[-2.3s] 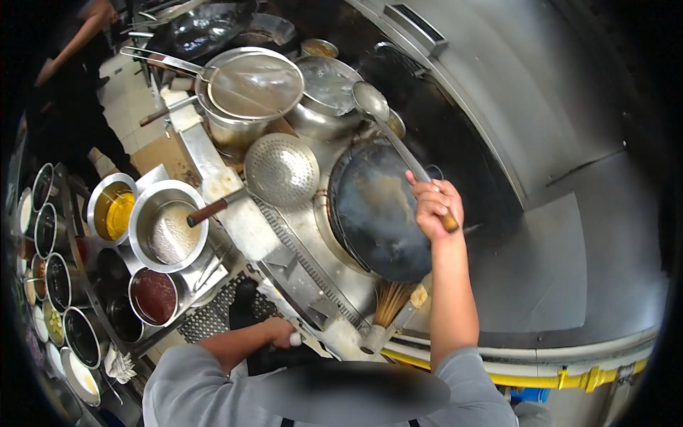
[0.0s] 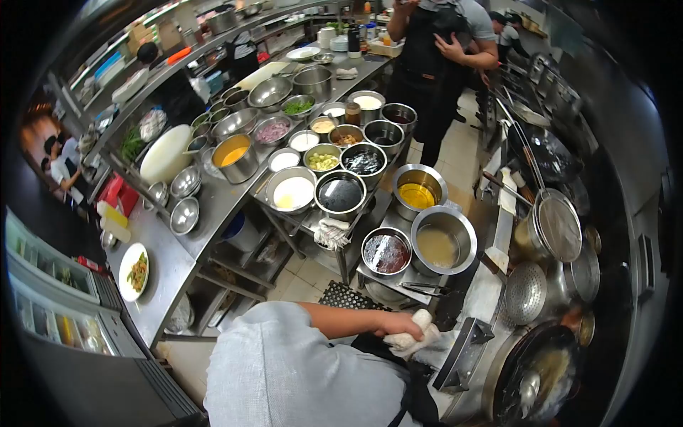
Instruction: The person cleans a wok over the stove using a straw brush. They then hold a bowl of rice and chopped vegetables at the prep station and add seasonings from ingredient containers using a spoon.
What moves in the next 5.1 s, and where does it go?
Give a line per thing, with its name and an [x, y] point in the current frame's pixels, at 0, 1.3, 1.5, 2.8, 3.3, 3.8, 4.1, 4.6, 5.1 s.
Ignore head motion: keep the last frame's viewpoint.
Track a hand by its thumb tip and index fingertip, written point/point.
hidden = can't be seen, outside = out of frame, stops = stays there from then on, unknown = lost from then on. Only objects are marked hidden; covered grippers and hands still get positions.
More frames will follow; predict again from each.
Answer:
long steel ladle with wooden grip: [525, 404] [548, 355] [550, 350] [528, 337] [527, 287] [520, 292] [528, 291] [532, 291] [535, 289]
folded white cloth: [412, 333] [538, 335] [542, 329] [513, 301] [493, 299] [490, 299] [502, 285] [512, 300] [516, 289]
straw wok brush: hidden [504, 416] [600, 371] [562, 394] [573, 353] [577, 360] [564, 373] [573, 358] [570, 356]
left hand: [422, 337]/[424, 338] [548, 332]/[547, 346] [551, 326]/[549, 342] [508, 302]/[516, 301] [498, 303]/[495, 297] [496, 303]/[492, 296] [503, 291]/[510, 279] [521, 291]/[517, 303] [524, 285]/[521, 292]
right hand: outside/[505, 426] outside [539, 418]/[545, 426] [537, 405]/[539, 406] [554, 371]/[559, 367] [559, 374]/[560, 377] [536, 406]/[544, 398] [544, 377]/[548, 376] [545, 374]/[547, 375]

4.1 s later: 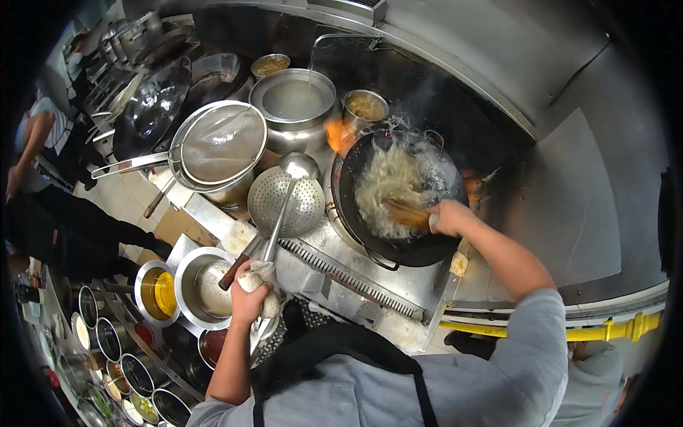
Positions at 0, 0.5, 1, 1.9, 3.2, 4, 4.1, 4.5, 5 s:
folded white cloth: [260, 284] [281, 283] [267, 283] [337, 276] [371, 258] outside outside outside outside
straw wok brush: [412, 217] [396, 174] [392, 173] [383, 176] [434, 289] hidden hidden hidden hidden
left hand: [267, 286]/[255, 263] [271, 274]/[288, 265] [263, 277]/[273, 268] [342, 264]/[350, 264] [381, 247]/[381, 255] outside outside outside outside
right hand: [435, 232]/[430, 211] [401, 203]/[402, 189] [398, 195]/[399, 186] [397, 201]/[402, 181] [399, 317]/[412, 300] [283, 394]/[268, 381] outside unknown

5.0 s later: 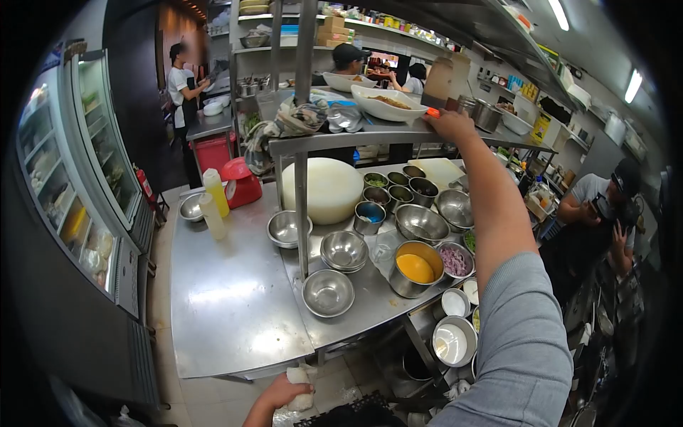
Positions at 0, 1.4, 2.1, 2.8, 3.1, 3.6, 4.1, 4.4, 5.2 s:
folded white cloth: [300, 389] outside outside outside outside outside outside outside outside
orange long-nosed gas lighter: [431, 112] outside outside outside hidden hidden hidden hidden hidden
left hand: [310, 389]/[307, 382] outside outside outside outside outside outside outside outside
right hand: [428, 117]/[442, 109] outside outside outside unknown

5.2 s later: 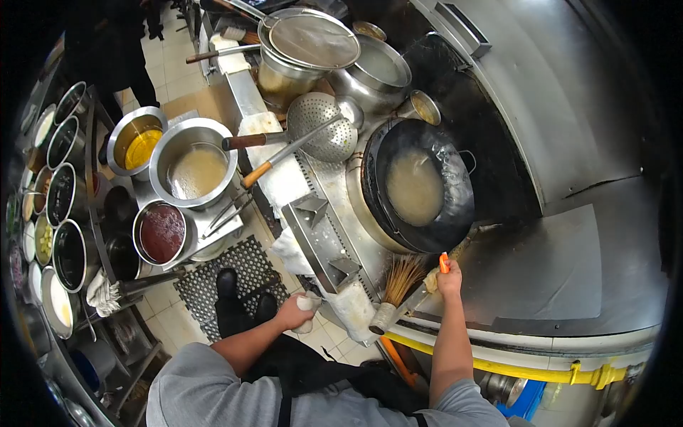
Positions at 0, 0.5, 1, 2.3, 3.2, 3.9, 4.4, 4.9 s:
long steel ladle with wooden grip: [302, 141] [302, 141] [302, 141] [302, 141] [302, 141] [302, 141] [366, 122] [386, 78]
folded white cloth: [306, 311] [318, 314] [312, 316] outside [124, 422] [206, 393] [180, 203] [227, 163]
orange long-nosed gas lighter: [444, 260] [441, 259] [437, 278] hidden hidden hidden hidden hidden
left hand: [312, 312]/[309, 303] [310, 321]/[314, 313] [306, 322]/[311, 314] outside/[129, 424] [123, 424]/[123, 410] [187, 393]/[224, 366] [174, 190]/[212, 198] [224, 154]/[253, 170]
right hand: [440, 272]/[445, 263] [435, 268]/[439, 260] [433, 294]/[439, 279] unknown

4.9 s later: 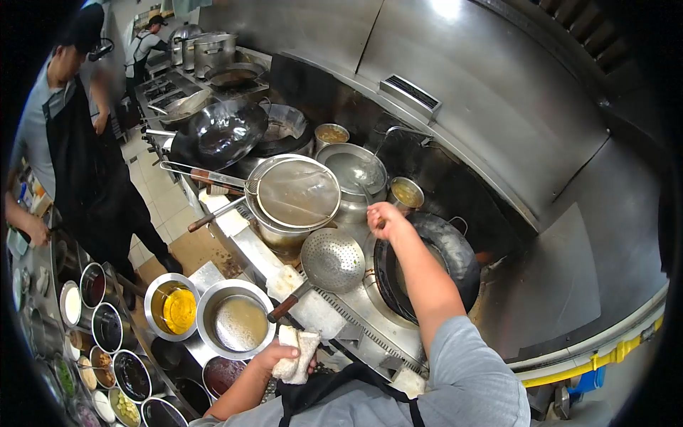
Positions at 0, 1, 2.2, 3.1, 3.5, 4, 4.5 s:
long steel ladle with wooden grip: [368, 196] [462, 281] [399, 227] [320, 275] stops
folded white cloth: [296, 353] [300, 302] [348, 275] [269, 300] [364, 322] [396, 312] [398, 308]
straw wok brush: [438, 355] [438, 355] [438, 355] [438, 355] [438, 355] [504, 321] [425, 254]
perforated steel skimmer with wooden handle: [330, 263] [330, 263] [349, 243] [332, 265] stops
left hand: [294, 353]/[313, 348] [306, 296]/[316, 306] [349, 262]/[358, 270] [271, 294]/[274, 292] [366, 309]/[373, 311] [403, 305]/[399, 309] [404, 301]/[398, 306]
right hand: [369, 209]/[373, 212] [468, 325]/[469, 326] [414, 272]/[415, 271] [329, 331]/[332, 322] [427, 380]/[444, 378] [490, 364]/[504, 349] [431, 271]/[434, 261]

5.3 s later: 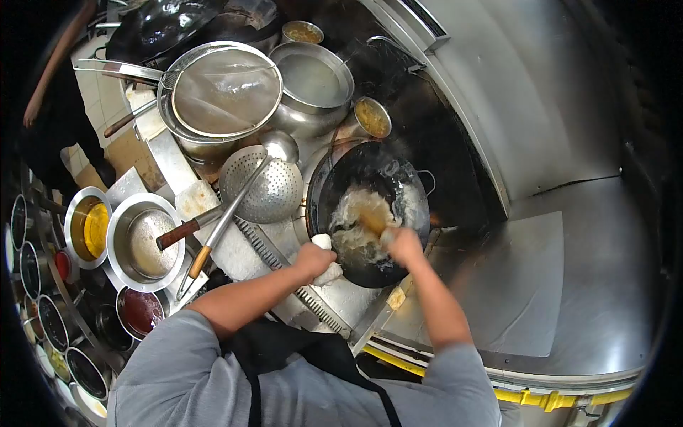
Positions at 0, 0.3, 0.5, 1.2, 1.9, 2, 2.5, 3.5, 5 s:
folded white cloth: [326, 259] [326, 260] [326, 260] [323, 260] [282, 281] [277, 284] [264, 274] [251, 284] [305, 268]
straw wok brush: [376, 222] [362, 229] [398, 202] [375, 262] [378, 198] [364, 203] [363, 184] [381, 264] [466, 283]
large black wok: [374, 213] [374, 214] [371, 214] [372, 216] [377, 217] [377, 217] [377, 217] [377, 217] [380, 239]
left hand: [333, 254]/[323, 257] [331, 255]/[323, 258] [332, 255]/[323, 258] [333, 257]/[325, 261] [295, 281]/[297, 275] [288, 284]/[290, 277] [273, 276]/[274, 267] [262, 284]/[263, 271] [314, 264]/[309, 266]
right hand: [383, 245]/[386, 225] [379, 254]/[384, 231] [404, 234]/[406, 217] [396, 283]/[396, 258] [372, 222]/[382, 206] [363, 238]/[372, 217] [361, 217]/[373, 203] [404, 293]/[409, 274] [453, 299]/[461, 282]

